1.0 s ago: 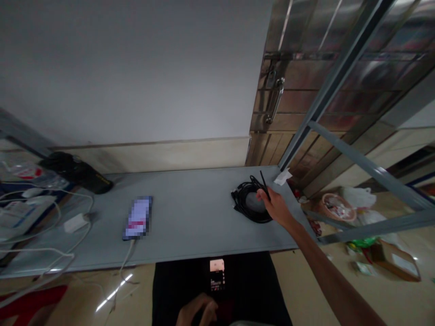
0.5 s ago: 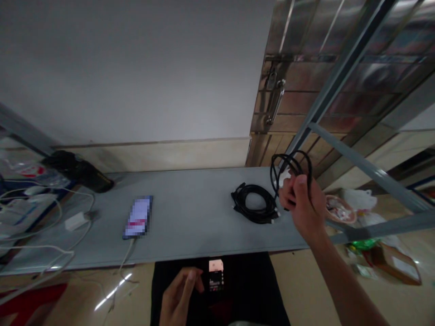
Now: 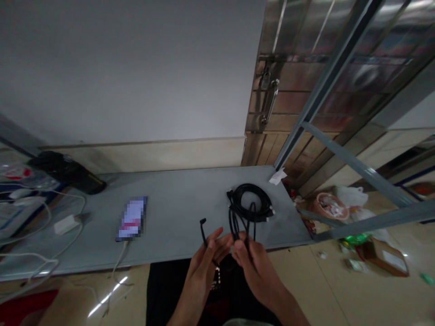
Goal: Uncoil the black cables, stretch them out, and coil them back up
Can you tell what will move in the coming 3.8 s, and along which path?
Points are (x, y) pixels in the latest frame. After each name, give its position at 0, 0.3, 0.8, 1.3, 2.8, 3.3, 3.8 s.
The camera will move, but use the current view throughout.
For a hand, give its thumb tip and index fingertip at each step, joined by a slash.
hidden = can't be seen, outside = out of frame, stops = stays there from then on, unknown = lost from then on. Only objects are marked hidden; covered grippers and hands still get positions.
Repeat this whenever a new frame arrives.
black cable: (238, 226) (220, 234) (233, 236) (234, 234) (201, 219) (195, 218) (189, 212)
left hand: (213, 240)/(224, 230) (197, 239)/(207, 234) (123, 243)/(137, 235) (145, 242)/(158, 233) (196, 224)/(199, 229) (193, 246)/(193, 228) (191, 238)/(191, 232)
right hand: (235, 245)/(228, 244) (241, 246)/(232, 249) (353, 232)/(353, 248) unknown

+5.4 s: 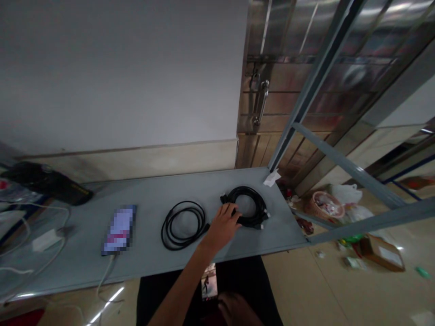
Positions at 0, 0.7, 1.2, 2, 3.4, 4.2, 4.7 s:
black cable: (244, 206) (219, 188) (224, 251) (208, 260) (238, 258) (210, 256) (205, 264)
left hand: (241, 223)/(243, 218) (219, 200)/(219, 206) (202, 271)/(206, 273) (204, 272)/(218, 264) (117, 269)/(123, 256) (185, 256)/(202, 248) (190, 247)/(209, 239)

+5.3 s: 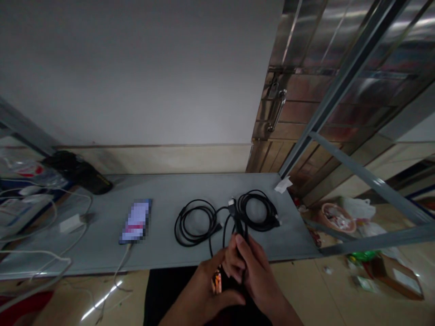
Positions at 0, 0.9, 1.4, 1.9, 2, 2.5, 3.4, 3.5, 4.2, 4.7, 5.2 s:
black cable: (231, 231) (202, 219) (199, 223) stops
black cable: (258, 210) (258, 210) (258, 210) (258, 210) (258, 210) (258, 210) (258, 210) (258, 210) (258, 210) (241, 192) (240, 235)
left hand: (243, 289)/(239, 257) (177, 234)/(195, 229) (180, 239)/(192, 234) (171, 232)/(174, 220) (171, 233)/(174, 221) (170, 234)/(173, 223) (243, 224)/(248, 211) (264, 238)/(263, 211) (263, 220)/(263, 218) (237, 194)/(238, 195) (243, 246)/(244, 234)
right hand: (237, 239)/(230, 251) (213, 221)/(214, 228) (225, 293)/(221, 287) (220, 291)/(215, 276) (218, 292)/(213, 280) (214, 291)/(212, 284) unknown

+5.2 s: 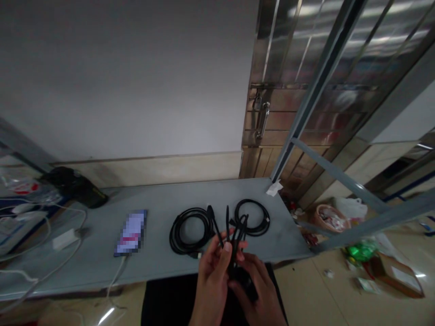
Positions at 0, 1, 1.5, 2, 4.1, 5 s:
black cable: (231, 237) (240, 241) (206, 247) hidden (192, 231) (192, 231)
left hand: (230, 244)/(233, 234) (138, 244)/(150, 229) (191, 245)/(199, 238) unknown
right hand: (234, 284)/(236, 261) (355, 266)/(341, 260) (223, 276)/(212, 284) (215, 273)/(209, 262) unknown

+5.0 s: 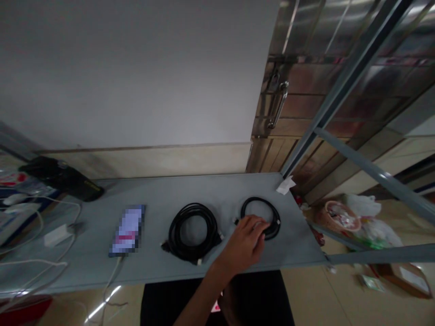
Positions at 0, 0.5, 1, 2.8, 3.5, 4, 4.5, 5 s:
black cable: (260, 217) (259, 220) (255, 236) (273, 252) (271, 261) (256, 255) (253, 249) (214, 236)
left hand: (263, 240)/(271, 226) (268, 243)/(266, 236) (263, 264)/(263, 254) (162, 252)/(163, 247) (246, 236)/(252, 234) (259, 246)/(263, 238) (220, 277)/(219, 264) (193, 272)/(201, 252)

